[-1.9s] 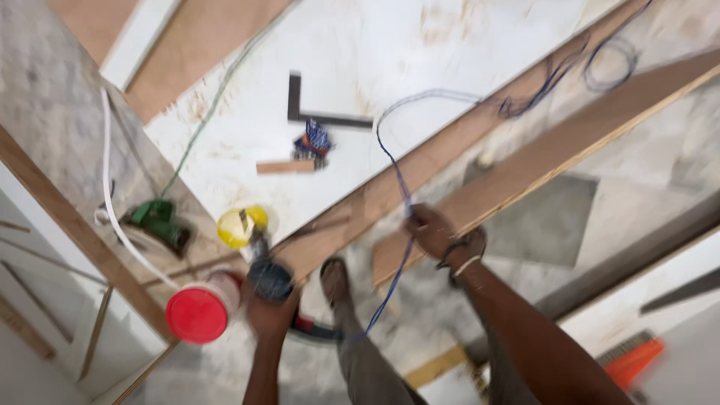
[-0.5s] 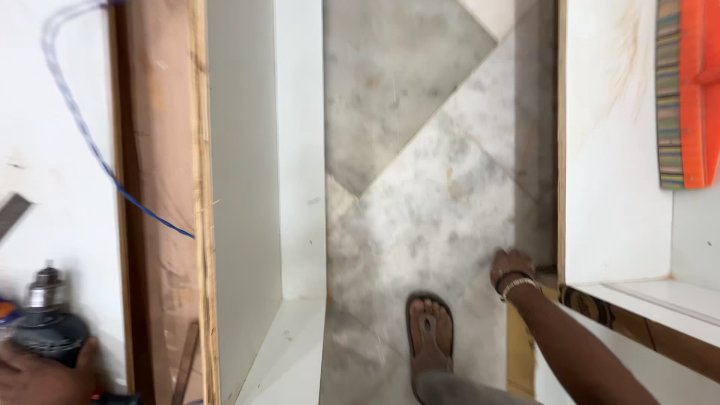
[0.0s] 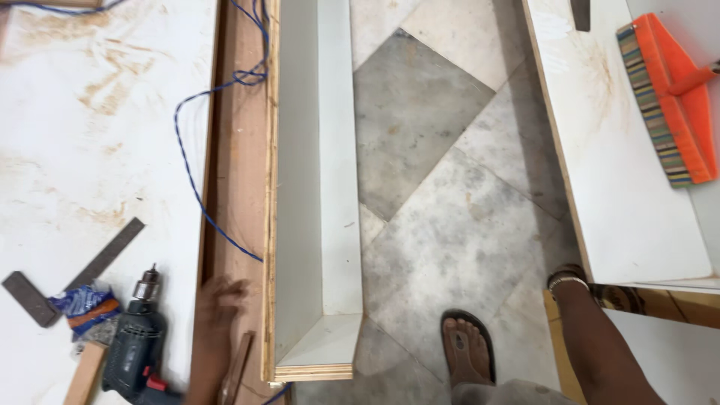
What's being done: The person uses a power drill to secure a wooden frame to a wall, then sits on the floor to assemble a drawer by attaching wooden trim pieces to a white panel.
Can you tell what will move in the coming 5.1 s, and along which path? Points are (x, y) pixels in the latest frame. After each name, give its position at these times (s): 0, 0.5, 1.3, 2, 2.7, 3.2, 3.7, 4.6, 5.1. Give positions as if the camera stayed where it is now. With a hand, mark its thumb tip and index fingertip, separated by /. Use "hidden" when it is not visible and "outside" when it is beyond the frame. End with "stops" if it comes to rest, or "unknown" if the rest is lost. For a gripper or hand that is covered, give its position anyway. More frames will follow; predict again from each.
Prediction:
long white plywood drawer frame: (313, 158) (306, 129) (303, 130) (309, 112) (295, 52) (272, 166) (303, 102) (305, 139) (292, 168)
left hand: (232, 300)/(220, 282) (288, 282)/(266, 263) (287, 279)/(270, 269) (289, 276)/(276, 278) (301, 261)/(287, 266) (254, 303)/(255, 307) (291, 261)/(281, 268) (297, 363)/(271, 321) (270, 362)/(271, 348)
right hand: (537, 277)/(542, 273) (516, 273)/(520, 265) (355, 375)/(332, 331) (327, 352)/(323, 325) unknown

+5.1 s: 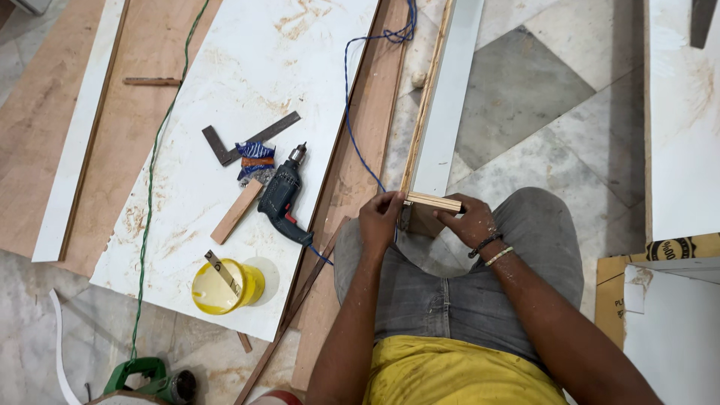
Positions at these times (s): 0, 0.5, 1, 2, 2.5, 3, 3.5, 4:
long white plywood drawer frame: (441, 84) (453, 71) (490, 57) (472, 59) (493, 42) (488, 51) (503, 36) (500, 33)
left hand: (401, 196)/(398, 195) (431, 183)/(401, 171) (473, 184)/(437, 167) (470, 170)/(448, 157) (475, 172)/(449, 156) (466, 168)/(440, 164) (471, 159)/(443, 152) (471, 155)/(444, 152)
right hand: (435, 213)/(444, 204) (439, 215)/(444, 206) (477, 220)/(485, 210) (479, 207)/(485, 211) (471, 211)/(487, 216) (462, 227)/(486, 214) (457, 222)/(459, 215) (457, 218)/(463, 207)

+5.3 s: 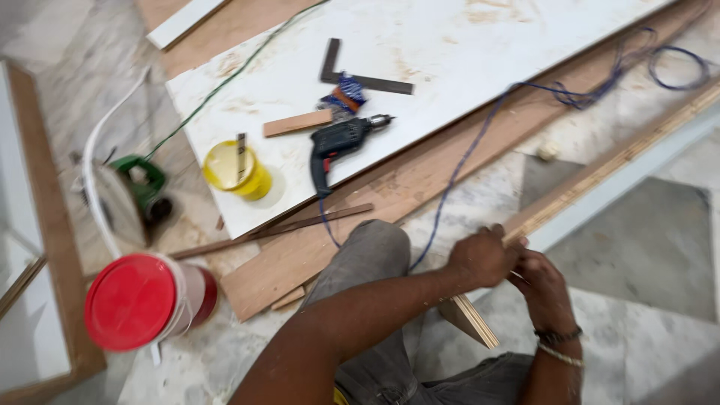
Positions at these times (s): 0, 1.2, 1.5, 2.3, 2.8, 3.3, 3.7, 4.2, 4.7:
long white plywood drawer frame: (608, 186) (579, 162) (631, 142) (622, 179) (642, 178) (657, 182) (652, 181) (660, 174) (625, 179)
left hand: (524, 242)/(496, 239) (511, 265)/(504, 241) (520, 259)/(504, 237) (512, 250)/(501, 230) (521, 260)/(509, 224) (541, 251)/(533, 225) (551, 251)/(540, 219) (549, 262)/(559, 215) (554, 256)/(559, 232)
right hand: (530, 264)/(512, 255) (493, 239)/(492, 224) (490, 295)/(516, 282) (458, 289)/(463, 309) (461, 286)/(461, 287) (492, 332)/(488, 330) (518, 306)/(505, 303) (544, 275)/(554, 267) (501, 265)/(507, 255)

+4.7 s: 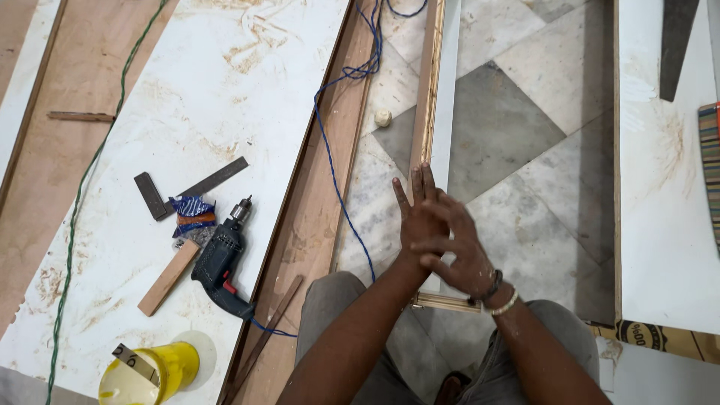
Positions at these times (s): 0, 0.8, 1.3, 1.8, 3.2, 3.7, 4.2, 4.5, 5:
long white plywood drawer frame: (435, 118) (444, 93) (446, 100) (448, 99) (443, 105) (449, 106) (452, 106) (450, 104) (443, 101)
left hand: (446, 207)/(434, 187) (448, 211)/(437, 202) (443, 216)/(435, 202) (443, 214)/(434, 199) (428, 190)/(416, 181) (421, 190)/(414, 198) (440, 200)/(413, 184) (440, 198)/(411, 181) (439, 193)/(407, 178)
right hand: (418, 259)/(416, 246) (415, 254)/(415, 236) (439, 235)/(446, 225) (437, 245)/(434, 221) (434, 251)/(431, 243) (437, 246)/(436, 237) (432, 247)/(433, 236) (426, 240)/(422, 232) (450, 225)/(430, 214)

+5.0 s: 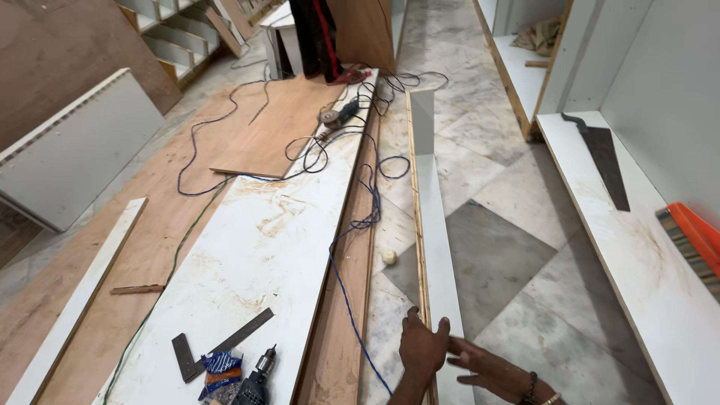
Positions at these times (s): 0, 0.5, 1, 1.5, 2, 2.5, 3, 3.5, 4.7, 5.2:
long white plywood drawer frame: (430, 242) (428, 255) (427, 250) (429, 258) (424, 269) (418, 265) (439, 281) (458, 301) (464, 276) (471, 302)
left hand: (445, 320)/(415, 309) (449, 320)/(420, 311) (446, 315)/(427, 306) (441, 325)/(428, 316) (389, 324)/(372, 328) (394, 324)/(375, 332) (415, 361)/(404, 374) (424, 372)/(417, 394) (432, 352)/(420, 365) (425, 352)/(415, 361)
right hand: (463, 350)/(446, 343) (525, 333)/(492, 330) (525, 397)/(492, 404) outside outside outside outside outside outside outside

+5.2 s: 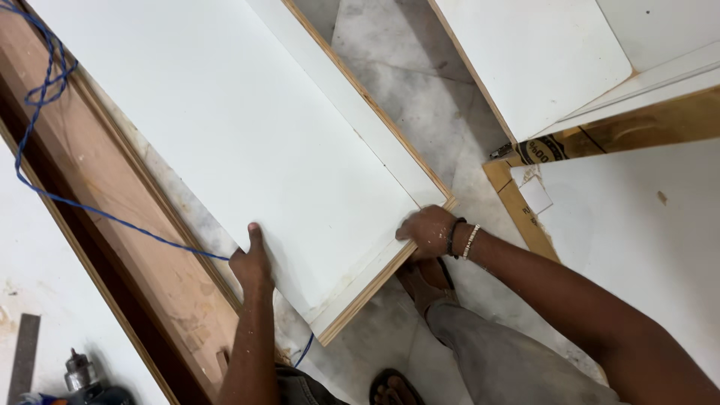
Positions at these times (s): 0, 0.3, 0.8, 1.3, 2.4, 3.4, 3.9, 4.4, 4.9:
long white plywood drawer frame: (270, 129) (274, 114) (312, 110) (329, 88) (355, 116) (346, 94) (334, 65) (330, 66) (340, 81)
left hand: (255, 226)/(255, 234) (261, 221)/(264, 239) (287, 216)/(283, 230) (314, 191)/(286, 190) (383, 227)/(375, 214) (388, 237)/(378, 221) (390, 232)/(379, 220) stops
right hand: (407, 260)/(403, 242) (418, 258)/(419, 245) (439, 283)/(434, 265) (423, 234)/(414, 225) (432, 197)/(431, 184) (438, 202)/(436, 188) stops

